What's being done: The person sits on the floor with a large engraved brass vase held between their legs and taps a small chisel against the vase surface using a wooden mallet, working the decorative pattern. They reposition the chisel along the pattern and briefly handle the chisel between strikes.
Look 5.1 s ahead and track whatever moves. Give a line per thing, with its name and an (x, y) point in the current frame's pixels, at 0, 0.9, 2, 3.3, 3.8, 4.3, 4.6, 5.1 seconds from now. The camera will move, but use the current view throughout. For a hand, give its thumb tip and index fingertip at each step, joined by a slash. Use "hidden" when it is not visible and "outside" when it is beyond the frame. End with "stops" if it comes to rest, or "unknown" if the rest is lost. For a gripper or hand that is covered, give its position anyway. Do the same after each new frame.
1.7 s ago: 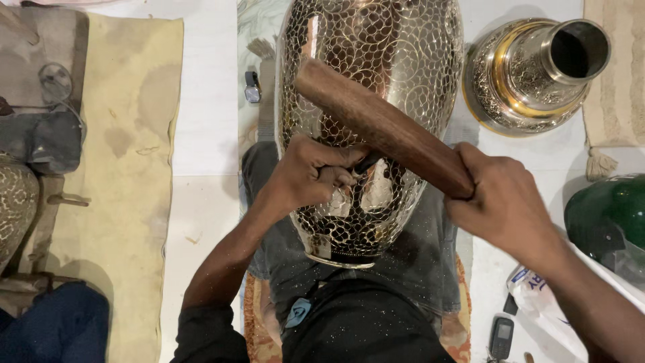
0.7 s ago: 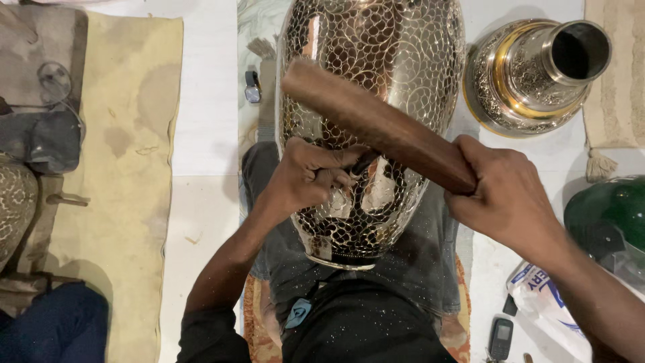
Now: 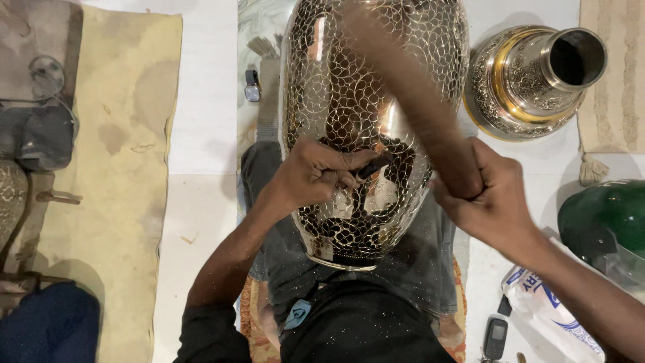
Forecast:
wooden mallet stick: (415, 103) (460, 152) (325, 110) (327, 112) (308, 88) (326, 92) (337, 110) (350, 55)
small dark chisel: (372, 166) (324, 144) (319, 155) (320, 151) (322, 146) (323, 143) (326, 146) (337, 136)
left hand: (329, 182)/(368, 158) (326, 166)/(329, 155) (315, 169)/(321, 148) (313, 156)/(323, 145) (309, 162)/(321, 144) (310, 155)/(320, 138) (311, 155)/(323, 136) (319, 152)/(332, 126)
right hand: (444, 192)/(460, 175) (410, 229)/(420, 215) (424, 179)/(424, 149) (425, 164)/(424, 145) (431, 167)/(424, 148) (424, 158)/(420, 138) (432, 162)/(432, 143) (431, 134)/(433, 119)

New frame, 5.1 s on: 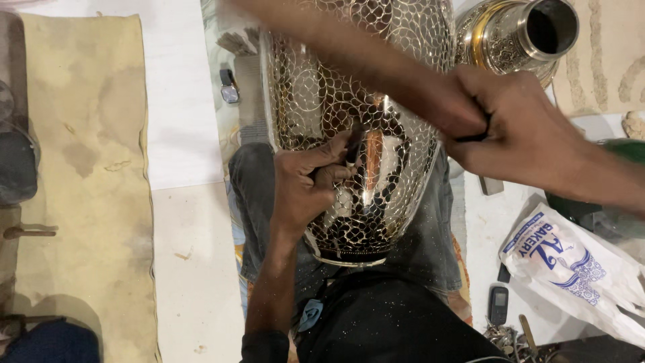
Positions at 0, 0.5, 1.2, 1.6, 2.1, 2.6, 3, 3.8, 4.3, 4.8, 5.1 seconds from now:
wooden mallet stick: (363, 61) (387, 53) (359, 88) (479, 144) (440, 169) (439, 150) (490, 127) (497, 136) (431, 156) (500, 170) (443, 161)
small dark chisel: (354, 144) (355, 143) (340, 135) (374, 140) (380, 176) (379, 176) (375, 176) (376, 174) (375, 175) (373, 174) (370, 177)
left hand: (335, 162)/(350, 136) (336, 175)/(350, 149) (338, 161)/(348, 143) (350, 163)/(376, 130) (351, 182)/(387, 162) (343, 186)/(381, 170) (341, 186)/(382, 165) (340, 179)/(377, 172) (344, 175)/(373, 174) (340, 170)/(380, 165) (347, 173)/(383, 167)
right hand: (455, 136)/(454, 120) (444, 133)/(446, 115) (457, 157)/(451, 136) (430, 217)/(439, 212) (417, 230)/(426, 218) (441, 213)/(452, 200) (437, 208)/(449, 201) (427, 211)/(442, 207) (425, 212)/(435, 211) (420, 215)/(438, 220) (429, 223)/(438, 214)

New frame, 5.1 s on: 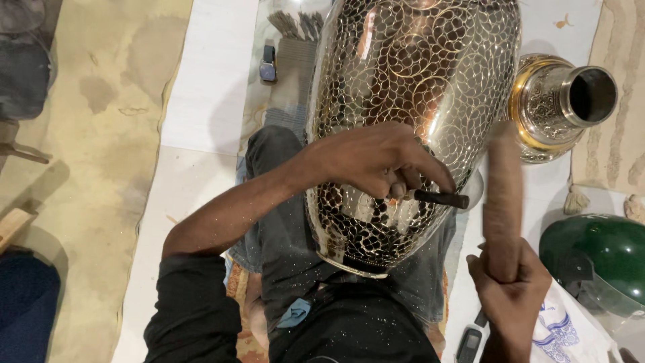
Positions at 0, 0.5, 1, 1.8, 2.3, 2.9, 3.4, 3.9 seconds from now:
wooden mallet stick: (503, 202) (504, 243) (573, 236) (485, 202) (495, 219) (512, 227) (573, 252) (503, 229)
small dark chisel: (438, 199) (438, 200) (450, 207) (448, 185) (457, 206) (457, 211) (452, 210) (451, 211)
left hand: (411, 188)/(459, 193) (410, 185)/(451, 192) (414, 187)/(456, 198) (410, 189)/(461, 170) (425, 199)/(474, 205) (422, 209)/(475, 208) (422, 196)/(463, 198) (420, 195)/(460, 205)
right hand: (470, 261)/(484, 255) (469, 255)/(480, 254) (468, 257)/(482, 257) (466, 264)/(479, 256) (435, 266)/(445, 259) (467, 252)/(481, 274) (461, 247)/(478, 273) (463, 248)/(474, 259)

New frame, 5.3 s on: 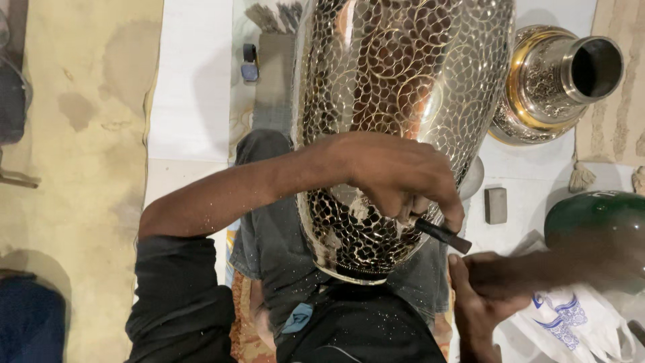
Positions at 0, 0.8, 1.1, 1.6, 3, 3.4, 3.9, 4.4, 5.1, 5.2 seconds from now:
wooden mallet stick: (559, 264) (520, 255) (544, 263) (513, 285) (451, 227) (455, 224) (458, 222) (464, 222) (465, 217) (465, 215)
small dark chisel: (440, 234) (440, 236) (445, 238) (451, 243) hidden hidden hidden hidden (326, 215) (286, 202)
left hand: (416, 213)/(451, 228) (415, 210)/(443, 240) (417, 214)/(447, 241) (419, 216)/(454, 238) (320, 237)/(293, 205) (376, 259)/(365, 219) (388, 267)/(380, 222) (410, 266)/(403, 218) (358, 239)/(348, 189) (312, 218)/(296, 176)
right hand: (456, 258)/(467, 282) (455, 261)/(468, 274) (451, 262)/(464, 265) (457, 262)/(482, 271) (425, 247)/(420, 249) (427, 249)/(422, 249) (434, 249)/(430, 245) (438, 248)/(435, 243) stops

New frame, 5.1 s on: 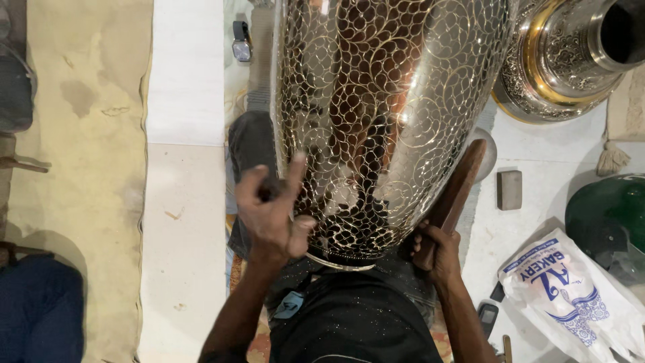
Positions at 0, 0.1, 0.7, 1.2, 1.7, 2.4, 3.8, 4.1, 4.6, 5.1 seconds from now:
wooden mallet stick: (456, 197) (455, 195) (447, 195) (443, 205) (475, 171) (251, 134) (160, 94) (176, 106) (106, 65) (143, 64)
small dark chisel: (268, 191) (230, 177) (234, 172) (238, 167) (252, 159) (266, 162) (248, 140) (250, 142) (251, 133) (258, 132)
left hand: (304, 217)/(296, 162) (257, 195)/(245, 149) (234, 203)/(224, 172) (255, 175)/(237, 152) (284, 168)/(260, 134) (272, 170)/(246, 133) (260, 158)/(239, 121) (256, 159)/(231, 116) (260, 156)/(234, 112) (265, 150)/(248, 112)
right hand: (425, 226)/(423, 223) (424, 226)/(422, 222) (417, 226)/(412, 228) (416, 235)/(413, 231) (420, 232)/(436, 224) (397, 158)/(379, 112) (309, 115)/(298, 88) (300, 101)/(282, 77) (279, 100)/(267, 66) (302, 106)/(293, 77)

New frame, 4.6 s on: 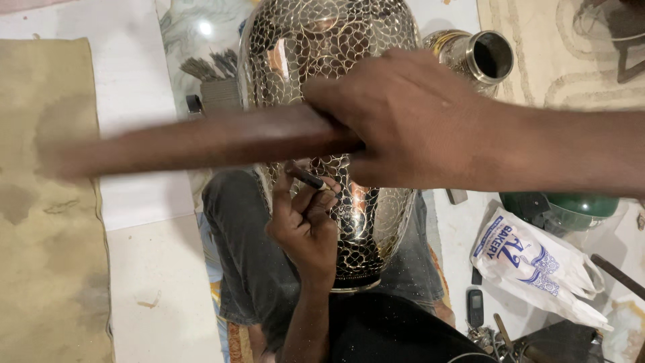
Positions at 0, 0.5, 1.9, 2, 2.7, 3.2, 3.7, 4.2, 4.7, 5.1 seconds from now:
wooden mallet stick: (207, 141) (234, 135) (275, 170) (227, 154) (284, 162) (284, 157) (280, 157) (279, 156) (242, 124) (285, 135)
left hand: (314, 196)/(292, 162) (315, 190)/(301, 160) (314, 197)/(296, 172) (314, 195)/(298, 171) (315, 196)/(297, 171) (314, 194)/(298, 169) (311, 192)/(299, 163) (313, 187)/(297, 159) (313, 185)/(303, 158) (314, 183)/(308, 156)
right hand: (361, 139)/(343, 117) (377, 140)/(363, 121) (364, 147)/(357, 129) (342, 148)/(330, 121) (375, 146)/(370, 127) (383, 136)/(375, 124) (369, 143)/(359, 118) (383, 127)/(357, 118) (385, 135)/(361, 121) (404, 129)/(386, 111)

